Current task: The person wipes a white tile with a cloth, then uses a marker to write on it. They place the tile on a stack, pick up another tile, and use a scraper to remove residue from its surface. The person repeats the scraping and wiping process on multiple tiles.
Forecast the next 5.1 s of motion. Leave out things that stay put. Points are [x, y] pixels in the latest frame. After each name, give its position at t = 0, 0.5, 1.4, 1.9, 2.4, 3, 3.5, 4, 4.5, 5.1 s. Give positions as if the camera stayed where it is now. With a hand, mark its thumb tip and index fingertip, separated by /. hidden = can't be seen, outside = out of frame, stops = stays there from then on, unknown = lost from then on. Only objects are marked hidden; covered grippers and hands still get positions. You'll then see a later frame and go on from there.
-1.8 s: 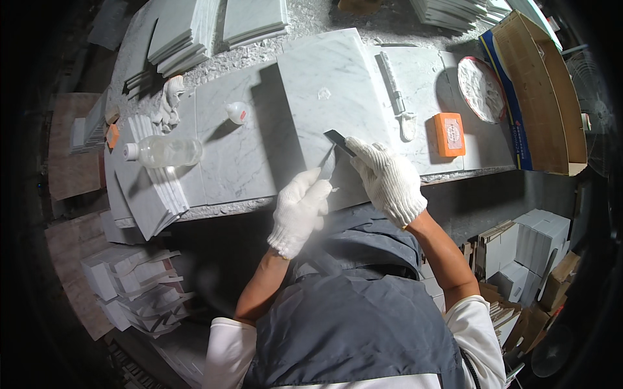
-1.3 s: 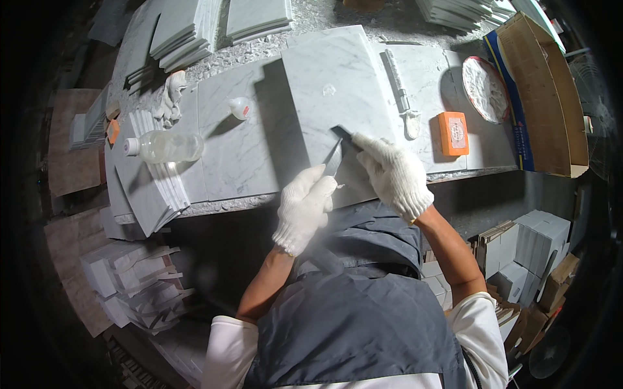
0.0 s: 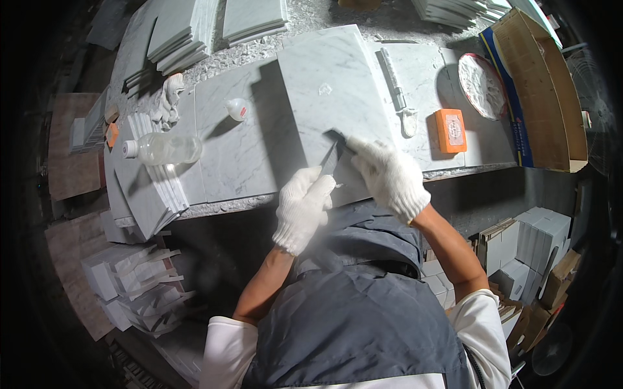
flat metal scraper blade: [340, 139] [332, 145] [341, 136] [342, 136] [346, 158] [349, 154] [343, 164] [349, 140] stops
flat metal scraper blade: [331, 159] [333, 156] [331, 157] [331, 156] [347, 151] [342, 155] [344, 150] [332, 154] stops
left hand: [330, 177]/[325, 175] [331, 177]/[327, 175] [330, 177]/[327, 174] [329, 177]/[327, 175] [321, 176]/[326, 164] [317, 182]/[321, 165] [322, 176]/[318, 164] [324, 171]/[323, 172] stops
right hand: [356, 160]/[351, 145] [355, 159]/[348, 145] [355, 158]/[348, 141] [357, 159]/[350, 141] [371, 169]/[356, 151] [372, 170]/[358, 154] [371, 179]/[354, 160] [366, 160]/[360, 143] [363, 162]/[357, 146] [365, 155]/[359, 137]

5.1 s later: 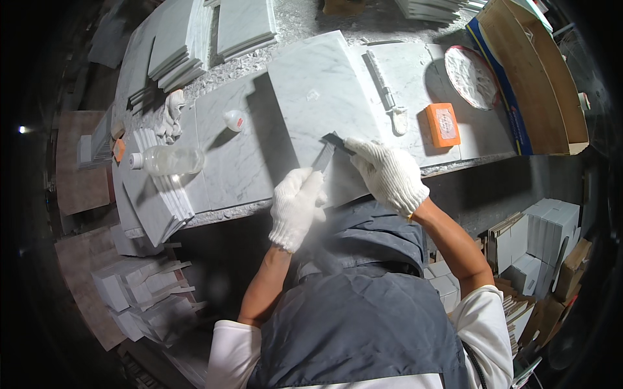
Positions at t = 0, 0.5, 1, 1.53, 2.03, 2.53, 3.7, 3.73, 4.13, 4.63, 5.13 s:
flat metal scraper blade: [338, 142] [336, 142] [347, 134] [492, 107] stops
flat metal scraper blade: [324, 156] [323, 156] [317, 150] [310, 143] [343, 142] [391, 163] [328, 96] [328, 95] [325, 89] [318, 84] [311, 85]
left hand: [320, 174]/[320, 176] [321, 175]/[320, 177] [323, 172]/[316, 164] [299, 168]/[300, 169] [332, 168]/[331, 168] [377, 169]/[370, 151] [318, 149]/[291, 129] stops
right hand: [355, 155]/[349, 138] [356, 156]/[350, 141] [361, 151]/[362, 124] [499, 112]/[500, 107] [495, 123]/[497, 113] [416, 146]/[399, 141] [332, 111]/[331, 88] [333, 110]/[331, 88] [340, 102]/[332, 82] [339, 95]/[328, 77] [336, 90]/[318, 76]

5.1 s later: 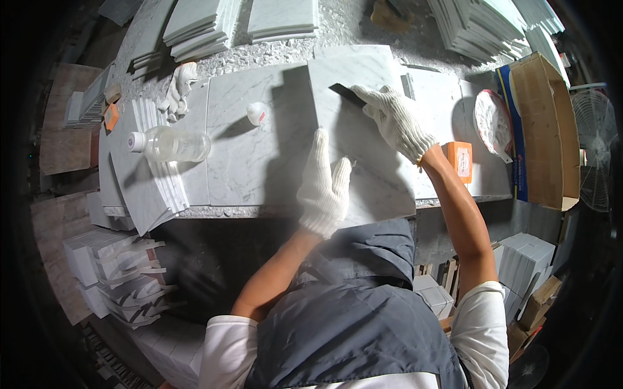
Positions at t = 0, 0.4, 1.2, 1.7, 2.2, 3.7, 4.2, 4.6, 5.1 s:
flat metal scraper blade: [347, 94] [342, 95] [342, 100] [338, 98] [338, 114] [437, 188] [432, 190] [434, 191] [473, 193]
right hand: [371, 106]/[357, 87] [368, 107]/[354, 87] [362, 116]/[351, 101] [358, 111]/[346, 90] [362, 124]/[346, 102] [438, 208]/[433, 191] [431, 204]/[425, 200] [430, 211]/[425, 204] [464, 208]/[457, 199]

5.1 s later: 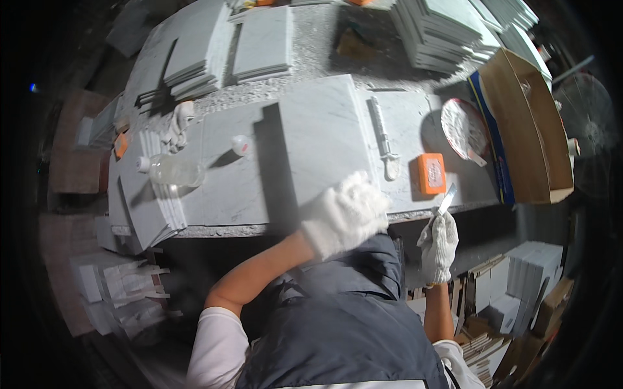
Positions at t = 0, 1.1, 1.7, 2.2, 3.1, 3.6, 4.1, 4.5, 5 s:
white marble tile: [329, 158] [329, 158] [329, 158] [329, 158] [329, 158] [328, 156] [323, 159] [323, 162] [319, 166]
flat metal scraper blade: [447, 200] [446, 202] [432, 199] [452, 200] [432, 196] [359, 181] [344, 201] [376, 184] [475, 152]
small white cloth: [391, 168] [314, 113] [311, 118] [407, 131] [399, 149] stops
left hand: [390, 227]/[390, 200] [321, 127]/[314, 124] [312, 129]/[309, 132] [397, 140]/[391, 137] [349, 242]/[348, 225] [308, 202]/[290, 192] [306, 184]/[298, 194] [304, 185]/[301, 186] [297, 185]/[272, 185]
right hand: [438, 216]/[432, 209] [437, 219]/[431, 212] [424, 216]/[418, 211] [441, 219]/[434, 212] [418, 210]/[415, 201] [370, 197]/[370, 188] [362, 210]/[361, 208] [379, 201]/[377, 193] [480, 164]/[482, 156]

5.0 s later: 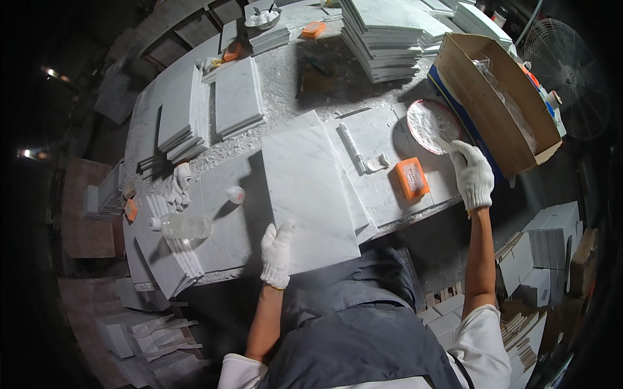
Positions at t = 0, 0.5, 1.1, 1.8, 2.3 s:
white marble tile: [309, 198] [311, 195] [304, 108] [284, 81] [283, 80]
flat metal scraper blade: [445, 145] [441, 148] [434, 152] hidden hidden
left hand: [290, 220]/[271, 225] [292, 220]/[283, 220] [262, 172]/[261, 165] [252, 194]/[257, 174] [253, 193]/[257, 178]
right hand: [455, 154]/[456, 146] [422, 148]/[419, 133] [333, 97]/[329, 107] [298, 68]/[296, 74] [298, 67]/[297, 72]

